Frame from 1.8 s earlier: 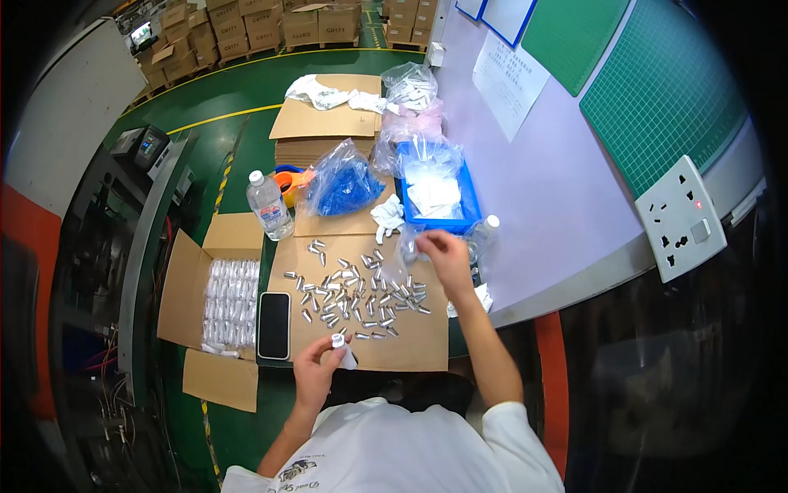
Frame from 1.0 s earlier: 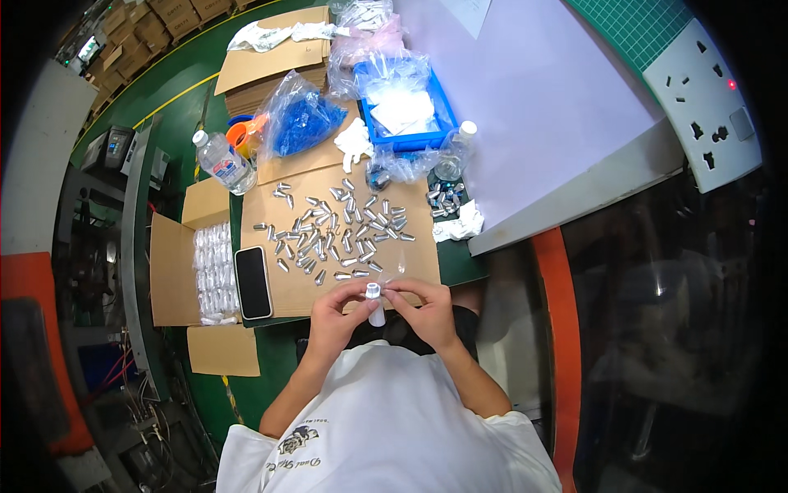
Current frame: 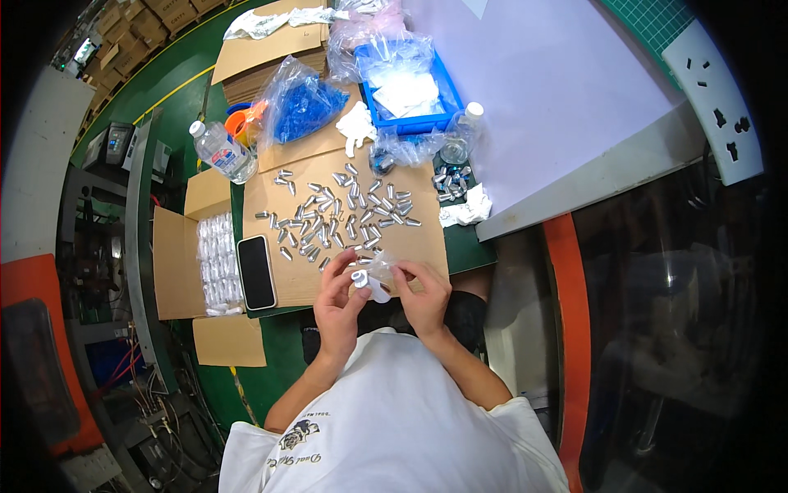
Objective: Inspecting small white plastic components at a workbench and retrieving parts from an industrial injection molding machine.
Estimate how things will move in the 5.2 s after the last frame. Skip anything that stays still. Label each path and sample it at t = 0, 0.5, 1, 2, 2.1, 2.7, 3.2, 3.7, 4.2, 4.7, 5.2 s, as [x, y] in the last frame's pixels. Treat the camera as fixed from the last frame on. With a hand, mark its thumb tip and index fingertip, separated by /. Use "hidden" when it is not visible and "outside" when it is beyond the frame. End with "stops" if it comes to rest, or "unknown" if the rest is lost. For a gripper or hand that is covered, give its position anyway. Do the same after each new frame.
white plastic component: [369, 286] [357, 276] [373, 285] [291, 322] [251, 318] [238, 309] [246, 311] hidden hidden hidden hidden
small clear plastic bag: [379, 267] [374, 269] [380, 278] [289, 321] [250, 317] [240, 310] [248, 311] hidden hidden hidden hidden
left hand: [368, 289]/[364, 269] [349, 278]/[345, 257] [369, 297]/[350, 268] [278, 336]/[273, 326] [245, 332]/[242, 326] [236, 299]/[231, 301] [240, 307]/[238, 312] [245, 307]/[234, 305] [239, 302]/[232, 304] [251, 308]/[241, 310] [250, 310]/[240, 310]
right hand: [397, 271]/[399, 265] [387, 284]/[384, 277] [389, 286]/[385, 280] [316, 305]/[313, 304] [321, 292]/[320, 293] [362, 269]/[360, 272] [361, 265]/[358, 266] [359, 264]/[357, 266] [374, 264]/[370, 265] stops

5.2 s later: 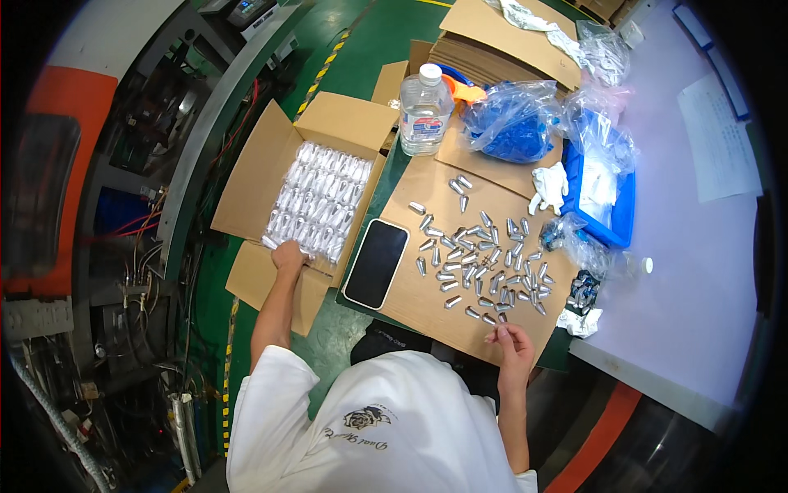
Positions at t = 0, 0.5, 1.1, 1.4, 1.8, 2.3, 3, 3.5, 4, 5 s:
small silver part: hidden hidden [573, 289] [558, 325] [527, 383] [521, 394] stops
left hand: [307, 260]/[295, 253] [302, 259]/[290, 248] [351, 316]/[351, 305] [456, 344]/[458, 338] [521, 385]/[511, 387] [514, 393]/[511, 390] stops
right hand: [502, 329]/[496, 327] [515, 342]/[510, 338] [564, 301]/[567, 297] [553, 330]/[559, 325] [528, 393]/[539, 391] [524, 397]/[538, 393] [524, 397]/[538, 392] stops

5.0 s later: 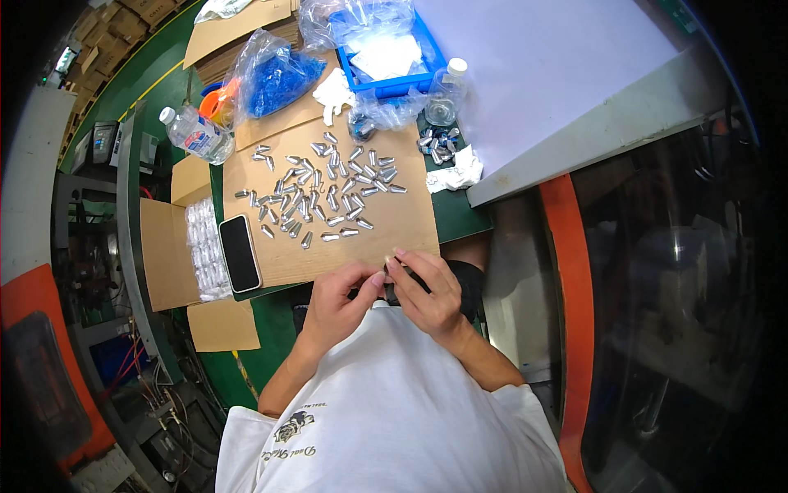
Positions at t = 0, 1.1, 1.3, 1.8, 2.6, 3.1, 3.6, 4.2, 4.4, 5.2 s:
small silver part: [387, 275] [383, 277] [383, 278] [384, 279] [386, 277] [401, 248] [380, 206] stops
blue protective film piece: hidden [381, 276] [381, 279] [382, 280] [383, 277] [371, 259] [341, 262] hidden hidden [336, 255]
left hand: [379, 280]/[383, 278] [373, 277]/[378, 283] [377, 277]/[380, 282] [373, 283]/[371, 283] [374, 279]/[373, 276] [355, 266]/[357, 266] [328, 263]/[330, 264] [363, 258]/[365, 270] [360, 268]/[359, 281] [341, 256]/[337, 251]
right hand: [403, 276]/[395, 259] [393, 281]/[386, 264] [394, 281]/[386, 264] [388, 290]/[382, 269] [389, 285]/[388, 270] [411, 250]/[405, 238] [380, 211]/[384, 200] [375, 265]/[375, 255] [385, 252]/[388, 240] [440, 168]/[439, 153]

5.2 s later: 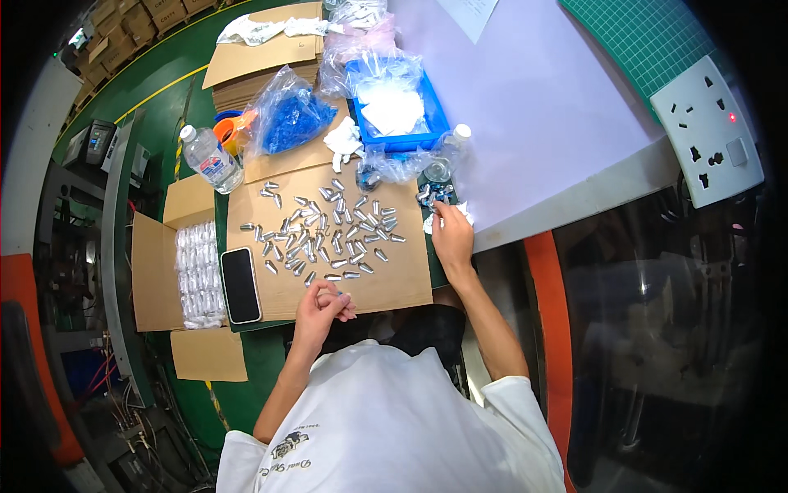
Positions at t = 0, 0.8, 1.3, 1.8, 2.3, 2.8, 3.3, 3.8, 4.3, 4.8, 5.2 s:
small silver part: [435, 207] [391, 300] [393, 310] [390, 314] [391, 309] [389, 304] [393, 306] [393, 309] [390, 267] [370, 257] [380, 254]
blue protective film piece: hidden [396, 303] [394, 309] [391, 314] [392, 311] [392, 309] [393, 306] [390, 309] [356, 295] [345, 297] [371, 304]
left hand: [346, 296]/[341, 291] [382, 296]/[388, 293] [389, 309]/[392, 300] [383, 312]/[387, 307] [384, 316]/[387, 306] [383, 310]/[383, 305] [384, 312]/[385, 304] [380, 312]/[380, 308] [346, 299]/[351, 299] [337, 302]/[340, 303] [366, 305]/[368, 303]
right hand: [435, 220]/[435, 206] [400, 310]/[400, 293] [404, 309]/[403, 298] [401, 317]/[399, 305] [403, 312]/[401, 299] [402, 310]/[398, 295] [399, 310]/[399, 298] [396, 317]/[394, 304] [392, 274]/[388, 265] [374, 267]/[377, 255] [380, 309]/[379, 297]

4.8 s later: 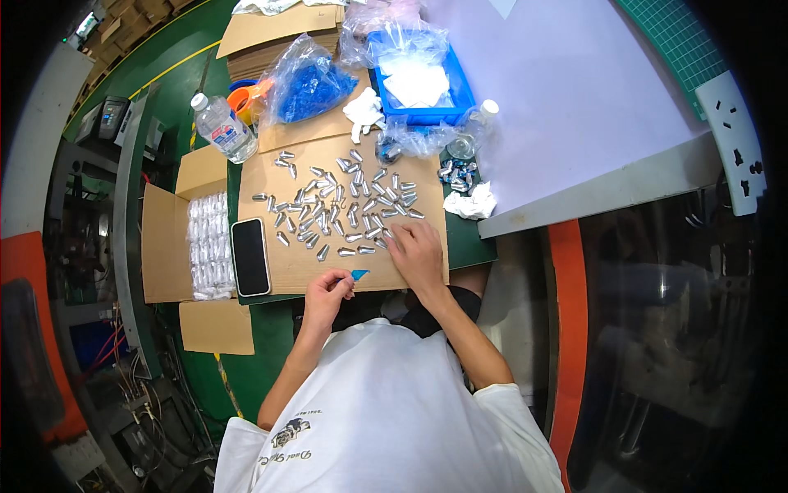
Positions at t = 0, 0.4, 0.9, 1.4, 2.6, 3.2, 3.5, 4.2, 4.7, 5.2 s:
small silver part with blue film: hidden hidden hidden hidden [431, 225] [412, 267] [407, 272] [402, 262] [454, 192] hidden
small silver part: hidden hidden hidden hidden [429, 230] [409, 272] [405, 276] [396, 278] [380, 261] [399, 278]
blue protective film piece: [358, 274] [385, 282] [386, 277] hidden hidden hidden hidden hidden hidden hidden
left hand: [349, 278]/[353, 279] [379, 283]/[382, 281] [378, 279]/[380, 275] [369, 267]/[378, 261] [374, 268]/[381, 264] [400, 270]/[409, 274] [398, 273]/[408, 279] [394, 272]/[400, 268] [376, 260]/[383, 260] [388, 275]/[395, 277]
right hand: [391, 243]/[394, 232] [394, 288]/[394, 276] [391, 279]/[390, 274] [419, 240]/[419, 227] [434, 222]/[432, 211] [418, 262]/[413, 253] [413, 265]/[405, 257] [404, 277]/[401, 250] [456, 202]/[454, 191] [414, 281]/[412, 257]

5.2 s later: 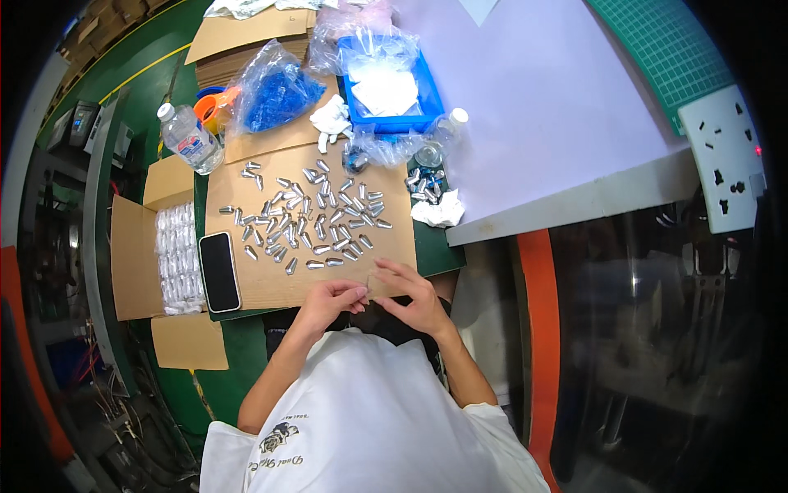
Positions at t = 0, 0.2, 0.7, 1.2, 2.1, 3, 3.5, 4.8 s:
small silver part: [368, 288] [379, 299] [376, 300] [376, 301] [375, 302] [376, 303] [375, 305] [378, 238]
blue protective film piece: hidden hidden hidden hidden hidden [375, 304] [374, 305] [347, 280]
left hand: [357, 286]/[364, 288] [371, 297]/[376, 302] [365, 302]/[370, 300] [366, 308]/[370, 302] [363, 309]/[366, 302] [363, 302]/[366, 300] [369, 312]/[370, 306] [336, 283]/[341, 283]
right hand: [384, 291]/[381, 268] [387, 303]/[383, 289] [384, 300]/[384, 292] [384, 301]/[383, 295] [381, 301]/[382, 294] [383, 304]/[384, 296] [380, 306]/[382, 299] [381, 243]/[382, 230]

